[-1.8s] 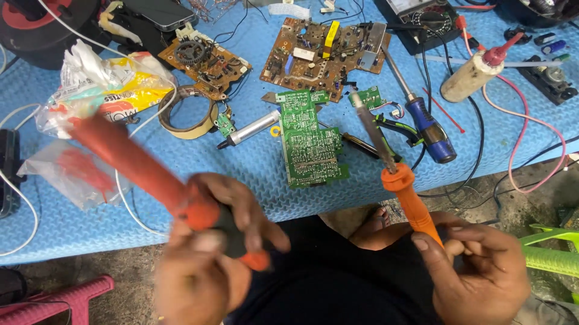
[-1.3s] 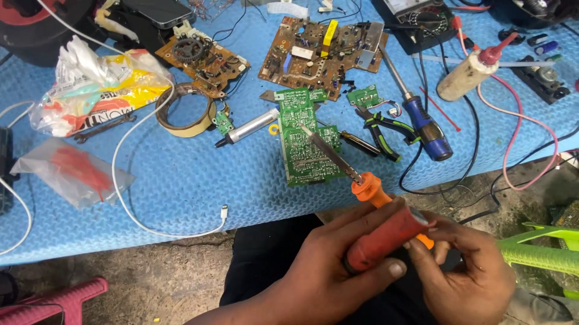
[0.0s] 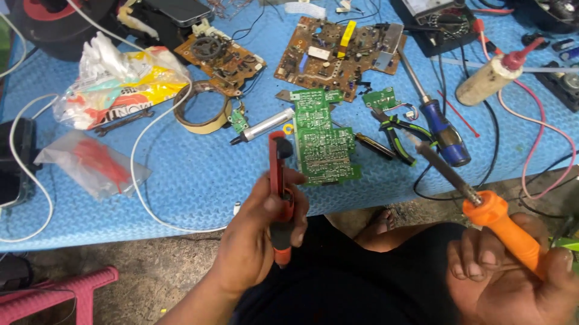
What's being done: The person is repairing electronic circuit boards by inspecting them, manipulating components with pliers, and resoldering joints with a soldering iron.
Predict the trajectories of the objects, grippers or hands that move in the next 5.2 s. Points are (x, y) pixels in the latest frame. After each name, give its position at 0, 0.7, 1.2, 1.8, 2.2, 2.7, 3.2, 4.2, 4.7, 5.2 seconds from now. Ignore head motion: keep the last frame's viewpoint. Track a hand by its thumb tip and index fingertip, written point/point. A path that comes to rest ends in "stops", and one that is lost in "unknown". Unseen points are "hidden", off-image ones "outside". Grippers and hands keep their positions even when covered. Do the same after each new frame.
red and black desoldering pump: (281, 200) (266, 171) (243, 157) (277, 133) (282, 124) (281, 158) (261, 143) stops
orange soldering iron: (489, 212) (441, 206) (474, 202) (449, 204) (450, 203) (447, 210) (427, 213) (396, 209) (389, 211) (390, 213)
large green circuit board: (320, 138) (320, 138) (320, 138) (320, 138) (322, 140) (320, 155) (312, 145) stops
left hand: (276, 197)/(306, 183) (241, 130)/(278, 173) (228, 135)/(232, 126) (296, 144)/(302, 101) (306, 149)/(300, 121) (305, 173)/(292, 123) (296, 167)/(273, 119) (297, 166)/(271, 118) stops
right hand: (564, 260)/(520, 223) (474, 291)/(468, 246) (497, 280)/(497, 242) (493, 257)/(481, 210) (503, 247)/(490, 205) (492, 248)/(468, 205) (456, 248)/(448, 214) (418, 231)/(411, 201) (413, 240)/(410, 217) (406, 243)/(417, 222)

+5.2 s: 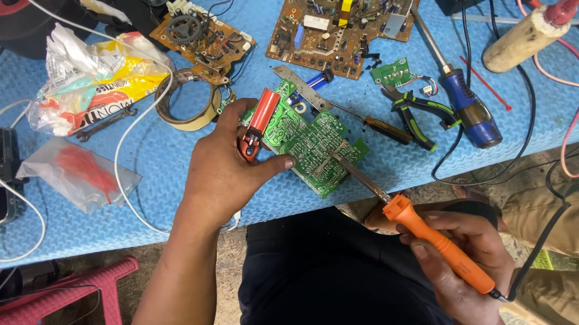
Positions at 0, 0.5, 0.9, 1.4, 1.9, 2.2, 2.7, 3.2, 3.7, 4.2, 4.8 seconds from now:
red and black desoldering pump: (251, 142) (248, 140) (249, 139) (248, 140) (249, 142) (247, 141) (194, 78) (246, 78) (298, 99) (335, 108) (192, 79)
orange soldering iron: (402, 212) (392, 216) (389, 215) (388, 214) (386, 214) (385, 214) (383, 213) (385, 213) (384, 214) (382, 213) (405, 202)
large green circuit board: (308, 139) (304, 137) (303, 135) (302, 135) (302, 136) (302, 135) (293, 132) stops
left hand: (291, 162)/(258, 107) (288, 161)/(258, 107) (287, 160)/(258, 107) (288, 161)/(257, 107) (288, 161)/(256, 103) (287, 159)/(255, 100) (191, 80)/(172, 28) (264, 88)/(265, 50) (327, 115)/(329, 88) (353, 137)/(355, 105) (192, 67)/(196, 36)
right hand: (421, 247)/(433, 222) (400, 260)/(407, 234) (402, 264)/(406, 236) (398, 263)/(399, 236) (398, 262)/(392, 241) (397, 261)/(391, 240) (394, 260)/(389, 235) (394, 260)/(391, 237) (391, 261)/(391, 238) (388, 261)/(389, 238) (419, 247)/(428, 215)

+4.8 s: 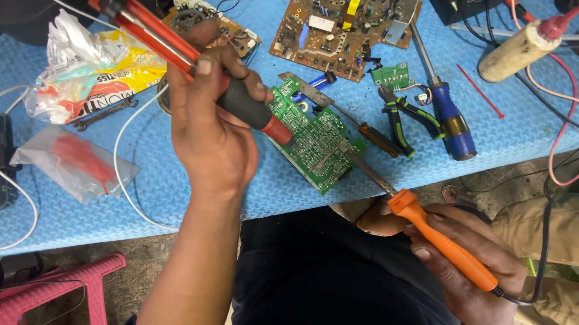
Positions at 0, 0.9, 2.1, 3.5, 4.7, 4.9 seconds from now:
red and black desoldering pump: (206, 75) (227, 102) (219, 88) (210, 73) (320, 112) (255, 82)
orange soldering iron: (407, 206) (397, 201) (395, 201) (394, 203) (395, 203) (411, 197)
left hand: (209, 63)/(213, 33) (244, 98)/(247, 78) (228, 76)/(233, 41) (232, 75)/(231, 53) (343, 133)/(341, 90) (282, 98)/(290, 72)
right hand: (419, 250)/(429, 220) (409, 245)/(415, 215) (411, 252)/(407, 216) (408, 258)/(407, 221) (408, 261)/(409, 221) (421, 251)/(430, 215)

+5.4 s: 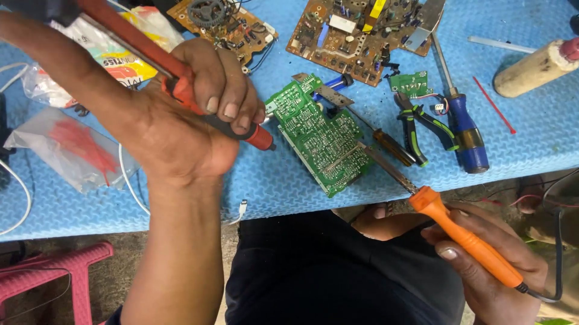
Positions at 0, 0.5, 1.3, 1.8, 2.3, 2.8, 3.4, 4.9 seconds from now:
red and black desoldering pump: (181, 88) (185, 74) (282, 103) (290, 95) (289, 90) (238, 51) (280, 62) (306, 83)
orange soldering iron: (429, 203) (420, 204) (414, 205) (414, 209) (415, 210) (415, 209) (411, 207) (409, 208)
left hand: (58, 65)/(206, 106) (149, 35)/(193, 35) (296, 133)/(274, 114) (302, 122)/(293, 97) (303, 123)/(293, 91) (256, 30)/(258, 38) (294, 68)/(280, 10) (329, 98)/(325, 53)
right hand: (443, 249)/(455, 219) (432, 248)/(445, 218) (427, 249)/(434, 223) (429, 256)/(430, 233) (433, 254)/(428, 235) (437, 254)/(429, 236) (434, 253)/(425, 234) (429, 256)/(421, 239)

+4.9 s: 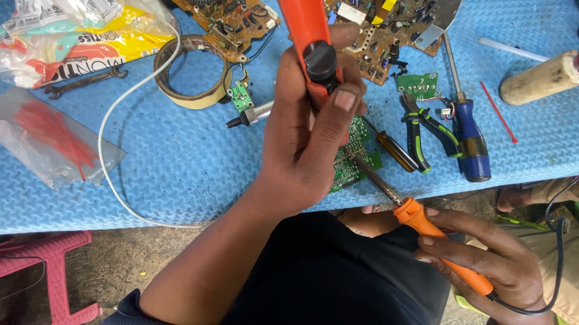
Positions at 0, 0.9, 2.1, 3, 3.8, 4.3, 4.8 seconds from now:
red and black desoldering pump: (323, 79) (346, 103) (254, 18) (280, 26) (309, 58) (335, 78) (331, 70)
left hand: (348, 99)/(347, 46) (373, 132)/(378, 86) (303, 19)/(293, 14) (314, 40)/(295, 30) (329, 76)/(340, 24) (363, 106)/(374, 63) (364, 109)/(372, 96)
right hand: (429, 263)/(423, 247) (444, 266)/(435, 244) (430, 263)/(431, 238) (441, 262)/(430, 243) (442, 261)/(430, 243) (443, 262)/(429, 243) (438, 261)/(439, 236)

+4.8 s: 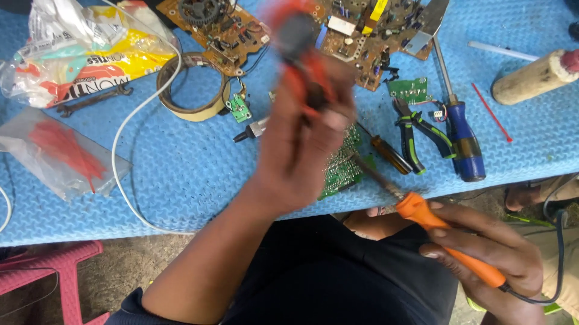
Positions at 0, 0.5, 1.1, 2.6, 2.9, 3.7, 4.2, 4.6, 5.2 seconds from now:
red and black desoldering pump: (310, 81) (219, 43) (245, 51) (258, 76) (203, 64) (284, 77) (303, 97) (377, 182) (183, 72)
orange soldering iron: (413, 209) (415, 219) (401, 215) (405, 213) (405, 214) (402, 211) (403, 212) (405, 216) (415, 214)
left hand: (341, 115)/(350, 103) (220, 9)/(240, 38) (262, 34)/(270, 33) (195, 50)/(274, 91) (178, 28)/(210, 60) (303, 95)/(307, 50) (336, 117)/(336, 91) (380, 180)/(381, 153) (73, 24)/(191, 75)
right hand: (434, 259)/(433, 234) (433, 270)/(435, 243) (416, 262)/(421, 240) (448, 257)/(421, 248) (457, 258)/(419, 247) (452, 256)/(419, 242) (445, 255)/(418, 245) (445, 256)/(417, 245) (431, 259)/(436, 239)

